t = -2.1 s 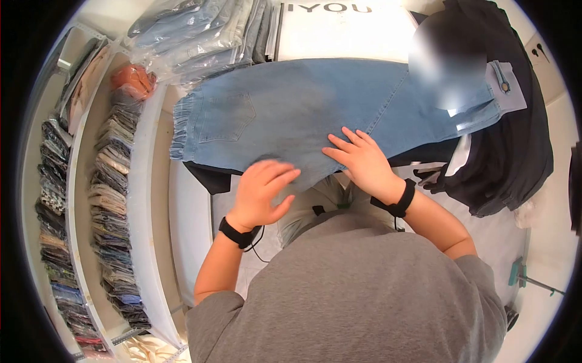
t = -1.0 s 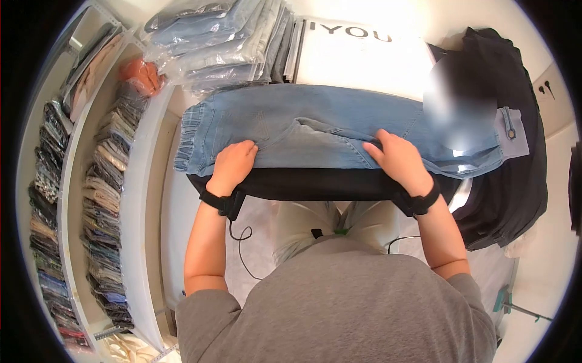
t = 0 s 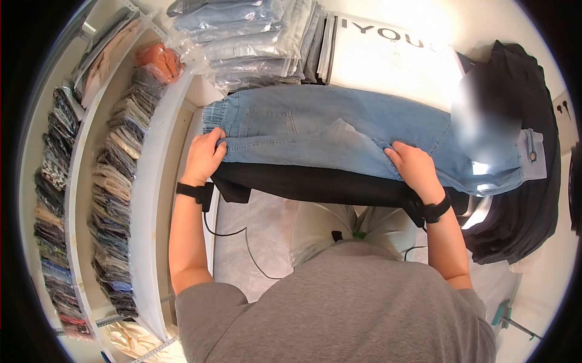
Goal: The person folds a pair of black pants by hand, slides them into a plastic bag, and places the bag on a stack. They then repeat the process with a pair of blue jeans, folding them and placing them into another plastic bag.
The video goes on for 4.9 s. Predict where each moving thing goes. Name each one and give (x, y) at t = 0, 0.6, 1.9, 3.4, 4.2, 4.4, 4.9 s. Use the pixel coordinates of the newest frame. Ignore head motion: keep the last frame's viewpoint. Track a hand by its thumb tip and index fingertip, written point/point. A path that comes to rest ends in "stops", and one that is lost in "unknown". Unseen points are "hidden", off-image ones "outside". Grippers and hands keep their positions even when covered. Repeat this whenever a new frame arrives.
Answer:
blue jeans: (355, 132) (392, 140) (391, 139) (387, 139) (328, 129) (321, 129) (312, 129)
left hand: (223, 144)/(221, 139) (343, 160)/(348, 139) unknown
right hand: (388, 150)/(398, 156) (389, 152)/(398, 157) (440, 171)/(440, 143) (462, 163)/(457, 157) (352, 173)/(340, 137) (352, 174)/(339, 139) (354, 177)/(340, 140)

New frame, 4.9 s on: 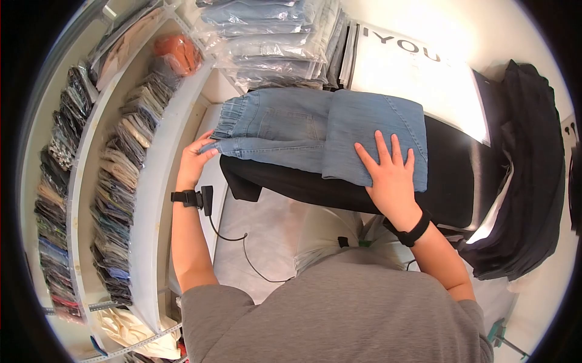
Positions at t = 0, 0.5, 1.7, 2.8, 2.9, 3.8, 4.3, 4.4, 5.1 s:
blue jeans: (332, 133) (331, 134) (330, 130) (390, 140) (391, 140) (434, 180) (436, 181) (443, 182) (510, 209)
left hand: (217, 151)/(216, 140) (226, 130)/(226, 132) (234, 122)/(224, 117) (377, 176)/(392, 150) (374, 180)/(391, 155) (387, 212)/(409, 182) (375, 114)/(378, 107) (362, 93)/(370, 84) (382, 96)/(379, 97)
right hand: (369, 184)/(359, 146) (338, 187)/(324, 144) (339, 183)/(329, 154) (425, 151)/(426, 143) (430, 148)/(422, 149) (467, 196)/(458, 193) (469, 202)/(459, 191) (473, 211)/(464, 197) (509, 257)/(504, 249)

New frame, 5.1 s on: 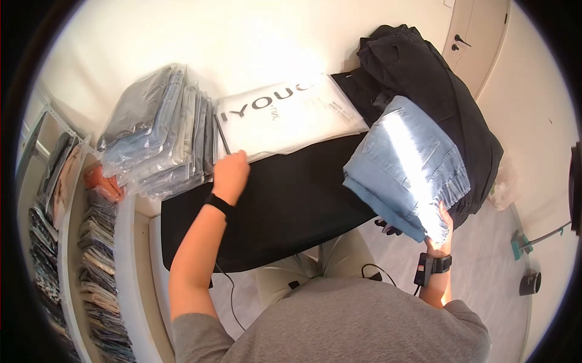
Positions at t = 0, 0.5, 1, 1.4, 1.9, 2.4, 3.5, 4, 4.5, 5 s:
blue jeans: (409, 166) (423, 164) (329, 179) (378, 181) (375, 214) (349, 228) (341, 216) (333, 203) (326, 200) (309, 178)
translucent plastic zip bag with lettering: (289, 116) (310, 147) (302, 119) (306, 154) (314, 146) (307, 138) (294, 135) (302, 137) (299, 143) (278, 142)
left hand: (241, 161)/(240, 163) (277, 209)/(272, 187) (290, 237)/(288, 222) (278, 217)/(284, 206) (289, 203)/(300, 194) (280, 202)/(295, 178) (333, 173)/(344, 161) (324, 196)/(340, 184) (268, 206)/(256, 188) (270, 210)/(259, 188)
right hand: (441, 203)/(430, 200) (461, 208)/(444, 191) (367, 174)/(358, 175) (431, 212)/(426, 197) (427, 227)/(418, 223) (389, 221)/(377, 219) (364, 188)/(357, 193) (363, 179)/(360, 184) (377, 221)/(363, 224) (329, 189)/(318, 194)

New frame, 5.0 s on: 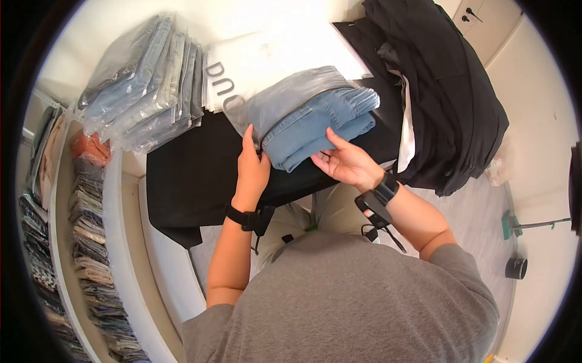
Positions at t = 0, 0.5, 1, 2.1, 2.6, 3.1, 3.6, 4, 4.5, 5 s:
blue jeans: (307, 116) (307, 110) (295, 110) (284, 103) (285, 88) (282, 102) (274, 108) (276, 106) (282, 95) (251, 81)
translucent plastic zip bag with lettering: (273, 83) (271, 77) (275, 76) (262, 80) (275, 89) (273, 96) (268, 102) (273, 101) (284, 98) (270, 101)
left hand: (262, 151)/(251, 126) (287, 138)/(294, 107) (322, 102)/(334, 84) (235, 137)/(225, 135) (284, 159)/(283, 177) (300, 167)/(307, 124) (338, 112)/(347, 87) (359, 128)/(366, 108) (243, 176)/(234, 139) (257, 181)/(248, 146)
right hand: (329, 128)/(316, 133) (348, 103)/(334, 124) (327, 106)/(320, 110) (313, 97)/(306, 100) (310, 90)/(304, 91) (304, 120)/(300, 117) (320, 121)/(310, 114) (314, 115)/(303, 114) (302, 104)/(298, 110) (275, 80)/(276, 92)

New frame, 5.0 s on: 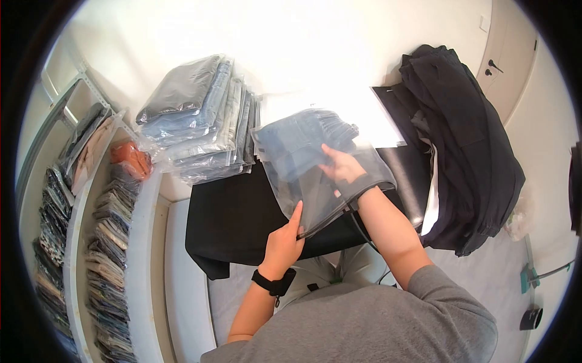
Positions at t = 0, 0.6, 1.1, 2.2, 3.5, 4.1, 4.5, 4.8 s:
blue jeans: (303, 142) (307, 148) (310, 150) (326, 175) (326, 166) (323, 136) (323, 136) (314, 139)
translucent plastic zip bag with lettering: (318, 163) (317, 181) (319, 182) (334, 212) (332, 195) (340, 163) stops
left hand: (300, 232)/(298, 202) (278, 257)/(264, 220) (271, 173)/(272, 185) (270, 238)/(283, 216) (284, 230)/(302, 217) (339, 225)/(346, 200) (333, 203)/(329, 202) (342, 205)/(339, 204)
right hand: (323, 144)/(322, 154) (337, 250)/(326, 237) (342, 155)/(348, 168) (399, 214)/(402, 188) (375, 198)/(376, 194) (407, 189)/(401, 188) (360, 198)/(351, 192) (327, 143)/(324, 144)

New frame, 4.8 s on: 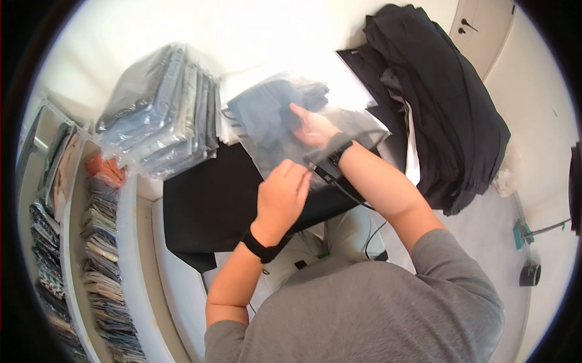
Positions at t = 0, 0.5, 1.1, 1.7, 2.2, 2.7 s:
blue jeans: (275, 111) (278, 108) (350, 116) (377, 128) (394, 145) (407, 166)
translucent plastic zip bag with lettering: (300, 129) (304, 130) (366, 138) (344, 119) (326, 116) (281, 101)
left hand: (308, 177)/(304, 176) (235, 138)/(248, 147) (268, 89)/(284, 95) (268, 78)/(268, 80) (258, 75)/(256, 76) (211, 70)/(203, 69)
right hand: (290, 113)/(287, 115) (299, 105)/(288, 113) (385, 122)/(371, 116) (409, 135)/(397, 131) (413, 147)/(401, 142) (427, 175)/(409, 159)

